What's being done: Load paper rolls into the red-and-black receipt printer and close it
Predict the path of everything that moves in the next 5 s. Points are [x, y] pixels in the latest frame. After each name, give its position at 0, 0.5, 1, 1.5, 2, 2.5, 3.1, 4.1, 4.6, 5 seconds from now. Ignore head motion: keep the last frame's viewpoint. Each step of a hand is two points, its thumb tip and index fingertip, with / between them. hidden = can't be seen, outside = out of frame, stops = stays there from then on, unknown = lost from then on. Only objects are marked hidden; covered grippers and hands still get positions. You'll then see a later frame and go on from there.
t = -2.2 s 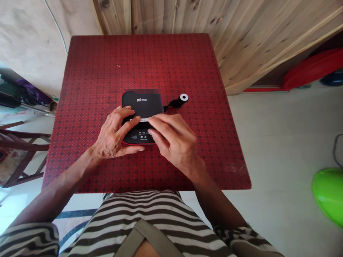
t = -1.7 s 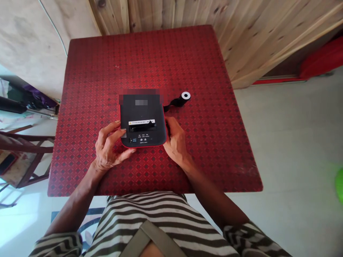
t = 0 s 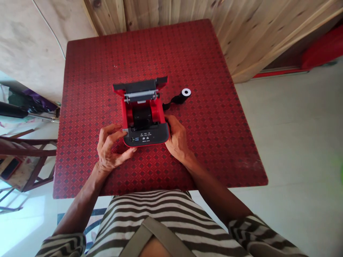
dark paper roll with white ends: [142, 115] [140, 116] [145, 115] [172, 148] [170, 151] stops
dark paper roll with white ends: [184, 95] [184, 95] [184, 95] [184, 95] [184, 95] [239, 104] [141, 114] [142, 119] stops
left hand: [137, 147]/[126, 132] [136, 146]/[126, 132] [136, 147]/[126, 132] [136, 146]/[126, 131] [136, 146]/[127, 131] [137, 147]/[127, 131] [137, 148]/[126, 132] [115, 120]/[111, 98] [144, 151]/[142, 114] [145, 153]/[143, 122]
right hand: [164, 123]/[157, 122] [138, 110]/[134, 113] [142, 117]/[136, 114] [171, 153]/[170, 143] [191, 106]/[192, 95] [219, 122]/[204, 98] [143, 112]/[139, 116] [138, 130]/[137, 133] [148, 134]/[140, 136] [149, 132]/[141, 135]

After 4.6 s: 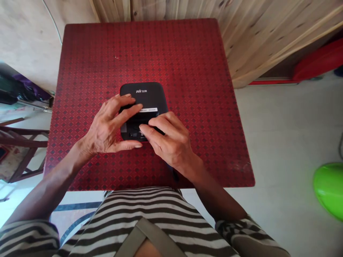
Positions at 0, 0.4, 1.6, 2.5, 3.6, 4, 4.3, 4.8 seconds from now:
red-and-black receipt printer: [144, 111] [143, 113] [143, 113] [143, 110] [142, 105] stops
dark paper roll with white ends: [140, 114] [140, 114] [140, 114] [140, 114] [141, 110] [187, 82] [181, 93] [180, 95]
left hand: [141, 147]/[142, 109] [141, 149]/[141, 117] [134, 143]/[125, 126] [133, 143]/[123, 128] [133, 143]/[124, 125] stops
right hand: [146, 130]/[137, 132] [147, 128]/[139, 130] [160, 112]/[158, 116] [158, 113]/[156, 116] [139, 113]/[136, 112] [182, 85]/[192, 79] [173, 97]/[182, 92] [172, 152]/[164, 140]

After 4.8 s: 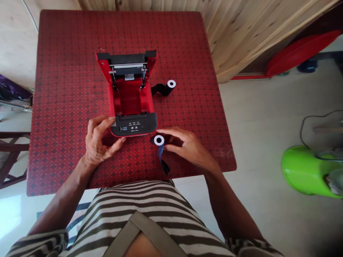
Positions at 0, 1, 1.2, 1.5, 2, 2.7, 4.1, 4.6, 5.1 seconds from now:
red-and-black receipt printer: [130, 97] [133, 97] [132, 97] [131, 97] [131, 99] [133, 107] [133, 109] [133, 107] [132, 98]
dark paper roll with white ends: [158, 141] [129, 107] [129, 107] [128, 104] [130, 106] stops
left hand: [126, 139]/[114, 119] [126, 139]/[114, 119] [125, 139]/[113, 119] [122, 143]/[109, 118] [123, 78]/[111, 29] [134, 143]/[132, 112] [126, 138]/[116, 121] stops
right hand: [163, 145]/[155, 133] [129, 99]/[128, 102] [132, 101]/[128, 104] [135, 118]/[121, 112] [135, 120]/[130, 127] [136, 125]/[127, 126] [152, 114]/[147, 114] [153, 114]/[146, 113] [156, 102]/[150, 100]

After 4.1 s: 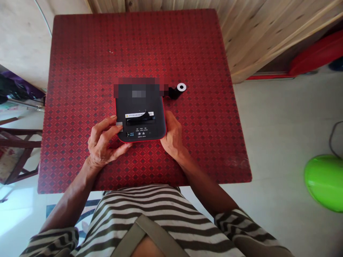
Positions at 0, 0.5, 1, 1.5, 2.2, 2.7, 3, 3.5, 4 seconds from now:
red-and-black receipt printer: [140, 112] [140, 111] [139, 102] [141, 102] [138, 103] [137, 101] [138, 102] stops
dark paper roll with white ends: [138, 111] [138, 111] [138, 111] [136, 110] [179, 141] [169, 149] stops
dark paper roll with white ends: [179, 90] [179, 90] [179, 90] [179, 90] [179, 90] [179, 90] [179, 90] [171, 116] [136, 109]
right hand: [160, 118]/[154, 118] [160, 118]/[154, 117] [165, 107]/[158, 105] [131, 105]/[131, 111] [175, 146]/[179, 137] [179, 137]/[181, 122] [171, 95]/[177, 84] [171, 132]/[154, 109] [137, 107]/[133, 105]

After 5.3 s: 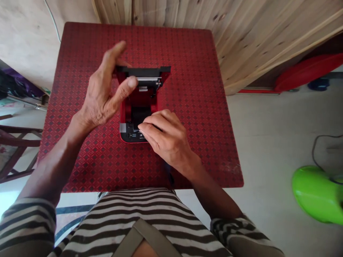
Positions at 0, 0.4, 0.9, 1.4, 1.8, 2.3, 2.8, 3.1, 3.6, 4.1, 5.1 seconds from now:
red-and-black receipt printer: [142, 106] [143, 112] [142, 114] [143, 114] [143, 113] [143, 114] [143, 113] [142, 104] stops
dark paper roll with white ends: [140, 115] [140, 115] [140, 115] [140, 115] [140, 115] [140, 115] [140, 115] [140, 115] [140, 115] [137, 112] [181, 102]
left hand: [133, 82]/[124, 41] [132, 134]/[138, 109] [139, 150]/[140, 118] [135, 146]/[127, 121] [133, 144]/[126, 124] stops
right hand: [143, 126]/[138, 131] [140, 130]/[135, 132] [141, 131]/[136, 130] [167, 111]/[163, 112] [158, 122]/[157, 122] [158, 122]/[159, 124] [158, 121]/[158, 122] [156, 121]/[156, 121] [145, 110]/[138, 111] [136, 111]/[133, 115] [184, 117]/[190, 108]

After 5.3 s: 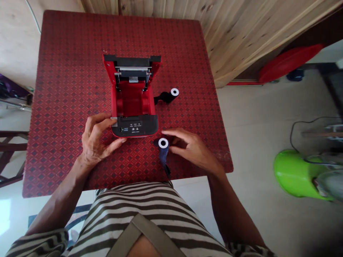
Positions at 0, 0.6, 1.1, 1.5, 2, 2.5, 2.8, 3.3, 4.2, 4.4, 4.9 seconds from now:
red-and-black receipt printer: [133, 99] [134, 100] [134, 99] [135, 98] [135, 98] [135, 98] [134, 99] [134, 99] [134, 108] [133, 108] [133, 110]
dark paper roll with white ends: [162, 143] [134, 106] [132, 104] [132, 104] [131, 107] [131, 108] [130, 108] [132, 110] hidden hidden hidden
left hand: [126, 139]/[116, 120] [125, 139]/[116, 121] [127, 139]/[117, 119] [127, 140]/[117, 120] [127, 140]/[117, 119] [127, 140]/[117, 119] [125, 143]/[114, 118] [123, 67]/[109, 21] [132, 149]/[133, 112] [133, 147]/[131, 113] [124, 139]/[116, 120]
right hand: [168, 145]/[161, 135] [136, 111]/[126, 107] [135, 105]/[128, 103] [136, 104]/[128, 103] [135, 105]/[128, 104] [136, 104]/[129, 108] [132, 122]/[123, 113] [134, 121]/[131, 123] [143, 126]/[136, 130] [142, 128]/[138, 122] [153, 113]/[149, 117]

